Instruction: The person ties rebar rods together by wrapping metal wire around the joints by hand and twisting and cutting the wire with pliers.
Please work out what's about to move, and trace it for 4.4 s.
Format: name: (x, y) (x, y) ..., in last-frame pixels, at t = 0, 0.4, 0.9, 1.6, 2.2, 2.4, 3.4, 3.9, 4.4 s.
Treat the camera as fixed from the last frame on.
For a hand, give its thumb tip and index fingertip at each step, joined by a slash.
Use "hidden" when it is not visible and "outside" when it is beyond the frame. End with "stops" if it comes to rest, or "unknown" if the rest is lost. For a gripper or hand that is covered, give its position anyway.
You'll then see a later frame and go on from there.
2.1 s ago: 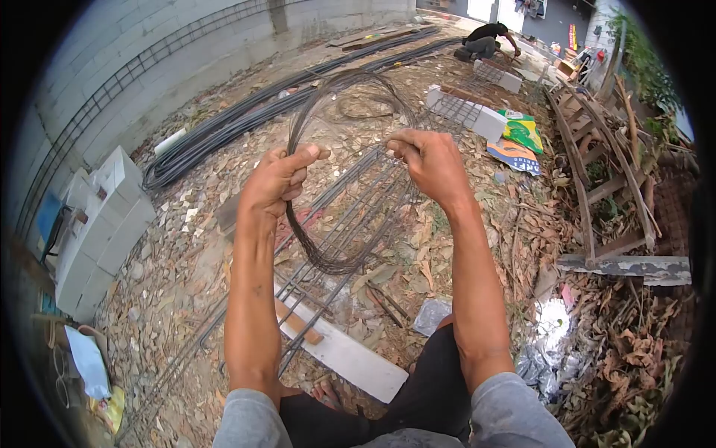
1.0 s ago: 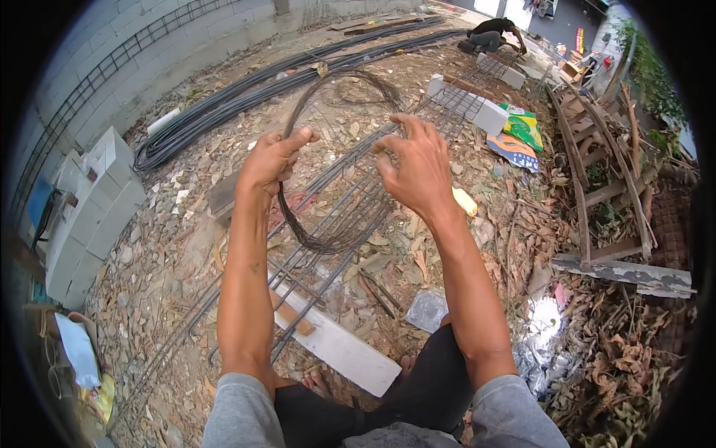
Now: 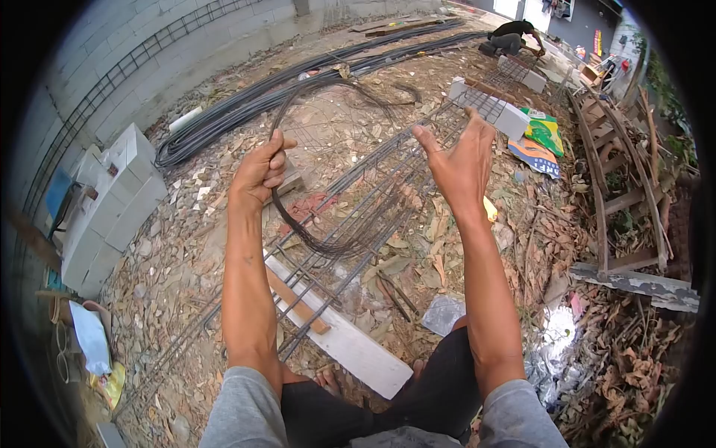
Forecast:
coil of dark tie wire: (336, 166) (339, 172) (355, 171) (364, 176) (367, 176) (367, 179) (250, 163) (138, 242) (121, 329)
left hand: (278, 129)/(293, 144) (294, 123)/(309, 142) (341, 137)/(324, 148) (346, 143)/(332, 153) (350, 150)/(336, 157) (355, 152)/(339, 155) (187, 100)/(210, 101) (87, 209)/(99, 205) (141, 340)/(141, 346)
right hand: (426, 124)/(467, 108) (370, 171)/(369, 176) (375, 150)/(366, 157) (385, 151)/(379, 158) (396, 147)/(392, 157) (432, 134)/(426, 142) (330, 255)/(339, 215) (371, 243)/(395, 254) (469, 157)/(457, 156)

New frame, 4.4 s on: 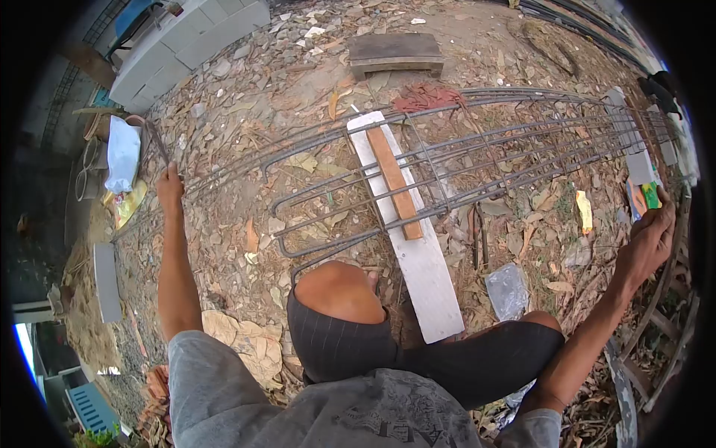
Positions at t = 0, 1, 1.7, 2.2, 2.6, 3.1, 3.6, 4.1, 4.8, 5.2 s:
thin strand of tie wire: hidden (578, 129) (544, 135) (568, 177) (548, 137) (559, 148) (574, 141) (562, 133) (570, 138) (578, 137)
left hand: (177, 164)/(174, 171) (403, 33)/(414, 45) (535, 100)/(539, 110) (566, 203)/(559, 209) (554, 121)/(541, 106) (560, 122)/(553, 109) (571, 118)/(562, 111) (554, 100)/(555, 102) (577, 133)/(567, 120) (586, 128)/(580, 130)
right hand: (668, 207)/(656, 191) (652, 201)/(644, 189) (549, 148)/(547, 147) (589, 147)/(570, 138) (559, 152)/(550, 146) (572, 167)/(543, 171) (581, 169)/(584, 168) (564, 149)/(548, 153) (573, 151)/(548, 154) (582, 148)/(554, 160)

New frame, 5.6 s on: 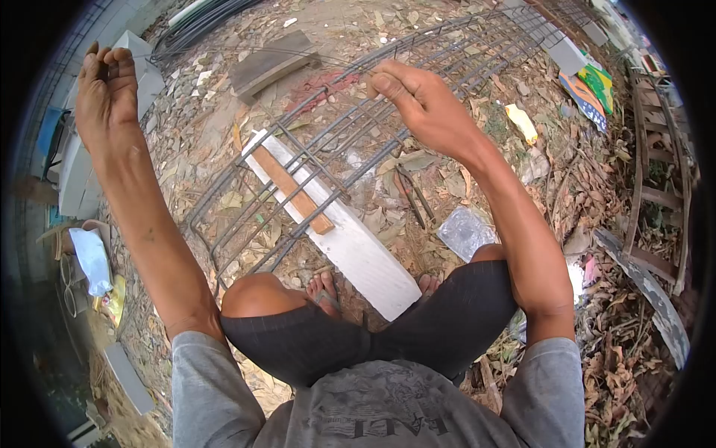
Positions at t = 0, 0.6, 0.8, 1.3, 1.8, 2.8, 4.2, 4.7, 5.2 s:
thin strand of tie wire: (291, 56) (217, 158) (200, 149) (280, 198) (262, 178) (267, 187) (249, 191) (258, 194) (259, 193)
left hand: (93, 58)/(103, 47) (148, 136)/(161, 122) (174, 152)/(190, 138) (173, 231)/(189, 223) (173, 228)/(197, 212) (189, 222)/(194, 220) (260, 192)/(265, 197) (261, 192)/(268, 199) (260, 192)/(262, 202)
right hand: (378, 82)/(372, 91) (260, 170)/(281, 134) (200, 164)/(220, 152) (283, 211)/(284, 200) (266, 180)/(262, 175) (270, 187)/(269, 182) (255, 183)/(258, 180) (257, 186)/(257, 175) (262, 188)/(264, 186)

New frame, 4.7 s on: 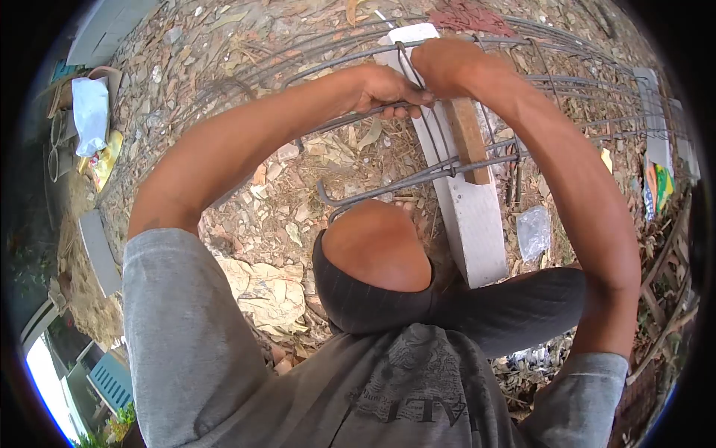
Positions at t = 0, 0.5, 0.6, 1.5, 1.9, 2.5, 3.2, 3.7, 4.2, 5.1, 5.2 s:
thin strand of tie wire: (428, 99) (435, 100) (436, 98) (433, 100) (433, 96) (437, 91) (430, 140) (412, 131) (410, 123) (396, 63) (417, 59)
right hand: (435, 90)/(436, 76) (447, 98)/(443, 95) (448, 97)/(443, 94) (449, 114)/(444, 101) (445, 102)/(441, 99) (457, 87)/(460, 84) (428, 181)/(432, 143) (391, 150)/(391, 148) (398, 167)/(397, 142) (375, 46)/(381, 41) (408, 26)/(405, 23)

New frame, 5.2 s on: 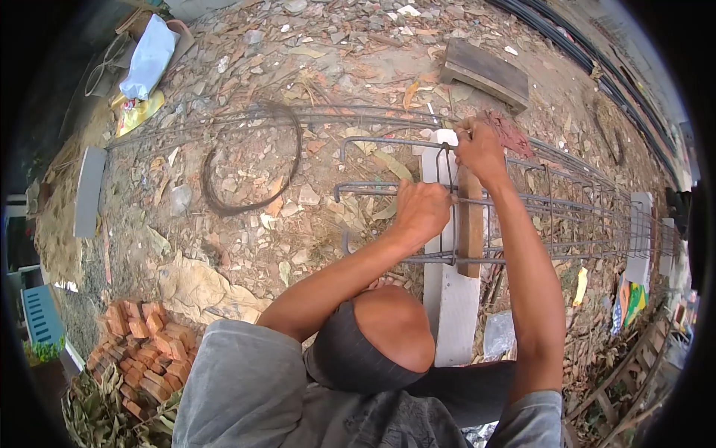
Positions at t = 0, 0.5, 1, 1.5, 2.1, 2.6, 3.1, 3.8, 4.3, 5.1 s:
thin strand of tie wire: (454, 162) (388, 174) (417, 162) hidden hidden (452, 197) stops
rusty long-handled pliers: (498, 283) (498, 283) (498, 283) (498, 283) (498, 283) (498, 283) (498, 283) (498, 283) (498, 283) (541, 316)
left hand: (448, 199)/(439, 207) (448, 194)/(446, 192) (447, 200)/(445, 191) (454, 208)/(443, 199) (444, 193)/(445, 192) (445, 202)/(442, 202) (447, 202)/(441, 202) (448, 204)/(447, 195) (450, 204)/(446, 196) (447, 204)/(443, 202)
right hand: (458, 134)/(457, 129) (404, 188)/(393, 174) (393, 140)/(410, 150) (375, 171)/(363, 175) (416, 160)/(403, 141) (465, 196)/(456, 190) (464, 202)/(467, 197) (492, 230)/(487, 218) (507, 301)/(511, 299) (535, 326)/(533, 326)

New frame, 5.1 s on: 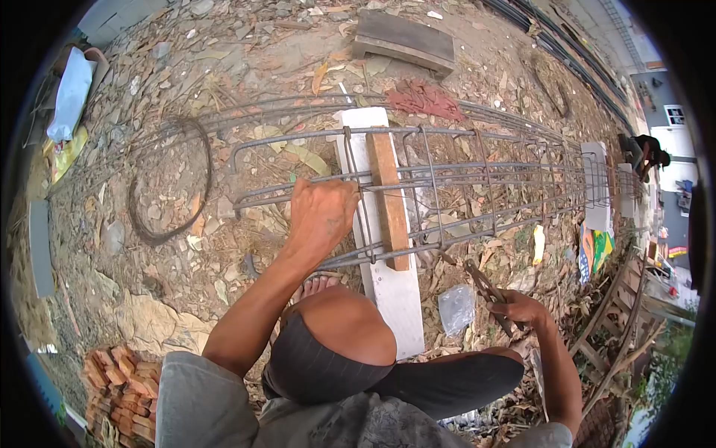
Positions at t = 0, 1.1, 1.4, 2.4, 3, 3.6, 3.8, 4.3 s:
thin strand of tie wire: (361, 188) (379, 188) (379, 190) (379, 189) (379, 188) (385, 191) (382, 194) (380, 188)
rusty long-handled pliers: (492, 296) (396, 186) (407, 196) (396, 201) (403, 194) (411, 193) (404, 197) (418, 188)
right hand: (488, 306)/(487, 304) (435, 195)/(412, 173) (428, 223)/(427, 201) (424, 240)/(424, 209) (416, 230)/(448, 215) (435, 221)/(462, 211) (434, 237)/(443, 195) (441, 207)/(455, 191)

